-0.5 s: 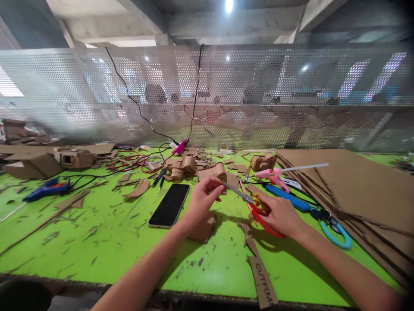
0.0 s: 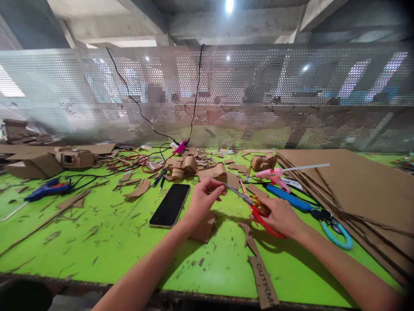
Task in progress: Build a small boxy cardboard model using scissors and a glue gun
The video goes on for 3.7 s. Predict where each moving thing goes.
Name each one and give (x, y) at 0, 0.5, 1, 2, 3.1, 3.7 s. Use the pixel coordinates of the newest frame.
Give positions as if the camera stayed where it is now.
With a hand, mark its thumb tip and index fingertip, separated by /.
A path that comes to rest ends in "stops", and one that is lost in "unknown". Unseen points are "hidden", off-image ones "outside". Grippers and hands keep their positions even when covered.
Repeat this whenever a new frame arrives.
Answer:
red and yellow handled scissors: (256, 206) (256, 206) (254, 211) (249, 220) (254, 222) (254, 222)
pink glue gun: (274, 176) (274, 176) (274, 176) (274, 176) (272, 176) (270, 193)
tiny cardboard piece: (224, 184) (224, 181) (224, 183) (210, 179) hidden (226, 188)
left hand: (227, 187)/(222, 189) (225, 185)/(224, 184) (226, 185)/(221, 186) (214, 181)/(209, 182) (229, 200)/(229, 203) (227, 191)/(220, 191)
right hand: (252, 210)/(253, 206) (251, 210)/(253, 207) (250, 215)/(253, 213) (251, 225)/(254, 218) (272, 183)/(275, 179) (261, 202)/(259, 197)

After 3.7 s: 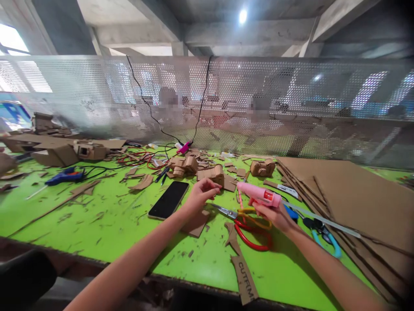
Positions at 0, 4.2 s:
left hand: (222, 191)/(215, 191) (224, 195)/(225, 193)

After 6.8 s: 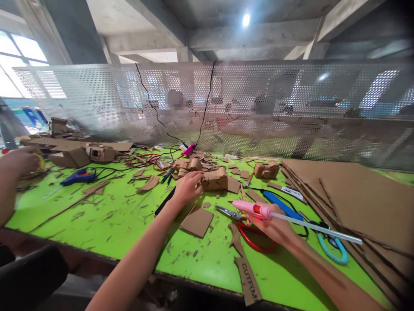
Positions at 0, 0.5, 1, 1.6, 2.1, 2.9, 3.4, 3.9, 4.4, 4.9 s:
pink glue gun: hidden hidden (273, 191) (287, 184) (282, 185) (271, 181) (273, 184) stops
left hand: (199, 184)/(206, 178) (198, 185)/(205, 180) (199, 185)/(204, 178) (204, 182)/(205, 179) (203, 182)/(204, 180) (204, 182)/(205, 180) (203, 182)/(204, 180) (205, 183)/(204, 180) (204, 183)/(203, 182) (205, 190)/(198, 168)

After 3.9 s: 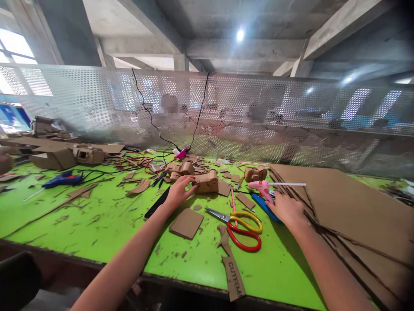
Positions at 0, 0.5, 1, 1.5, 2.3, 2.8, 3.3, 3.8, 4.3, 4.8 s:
boxy cardboard camera model: (205, 183) (205, 183) (205, 183) (205, 183) (195, 166) (194, 172) (199, 181) stops
left hand: (196, 186)/(196, 183) (196, 186)/(195, 185) (197, 193)/(190, 172) (197, 191)/(192, 173) (187, 171)/(189, 175) (189, 181)/(184, 170) (192, 188)/(187, 169) (188, 188)/(189, 170) (190, 188)/(186, 176) (196, 188)/(189, 178)
right hand: (268, 201)/(276, 199) (266, 200)/(273, 192) (264, 199)/(270, 192) (267, 202)/(273, 200) (257, 196)/(257, 198) (249, 202)/(249, 201) (251, 204)/(250, 199) (249, 199)/(247, 198) stops

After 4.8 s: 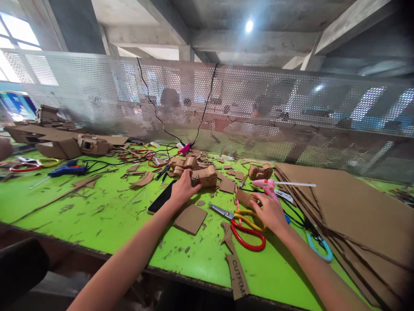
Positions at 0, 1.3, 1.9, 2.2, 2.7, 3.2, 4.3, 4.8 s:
boxy cardboard camera model: (204, 177) (206, 178) (204, 166) (189, 154) (191, 157) (194, 160) (198, 173) (198, 173)
short rectangular cardboard strip: (245, 199) (245, 199) (245, 199) (245, 199) (246, 200) (224, 186) stops
left hand: (200, 184)/(193, 174) (198, 187)/(196, 172) (198, 179)/(192, 166) (186, 164)/(184, 167) (184, 164)/(186, 168) (191, 169)/(185, 165) (221, 199)/(221, 185) (220, 198)/(220, 189)
right hand: (253, 200)/(250, 196) (253, 202)/(252, 199) (252, 203)/(252, 200) (252, 203)/(252, 201) (253, 204)/(254, 204) (254, 205)/(256, 206) (247, 190)/(247, 192) unknown

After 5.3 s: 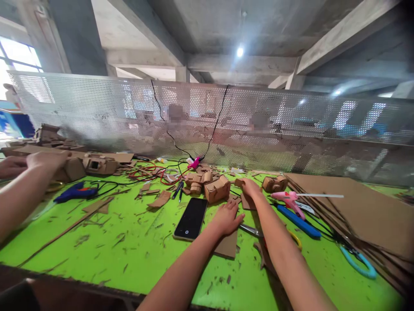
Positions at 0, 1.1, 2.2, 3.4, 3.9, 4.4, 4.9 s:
small cardboard scrap: (239, 183) (252, 211) (239, 206) hidden hidden hidden hidden
thin cardboard sliver: hidden hidden hidden hidden (244, 175) (255, 208) (255, 213)
left hand: (244, 215)/(240, 205) (255, 213)/(248, 210) (233, 209)/(234, 202) (248, 222)/(247, 217) (247, 222)/(246, 219) (248, 206)/(246, 203) (255, 215)/(253, 221)
right hand: (240, 184)/(241, 181) (259, 216)/(254, 207) (277, 211)/(273, 207) unknown

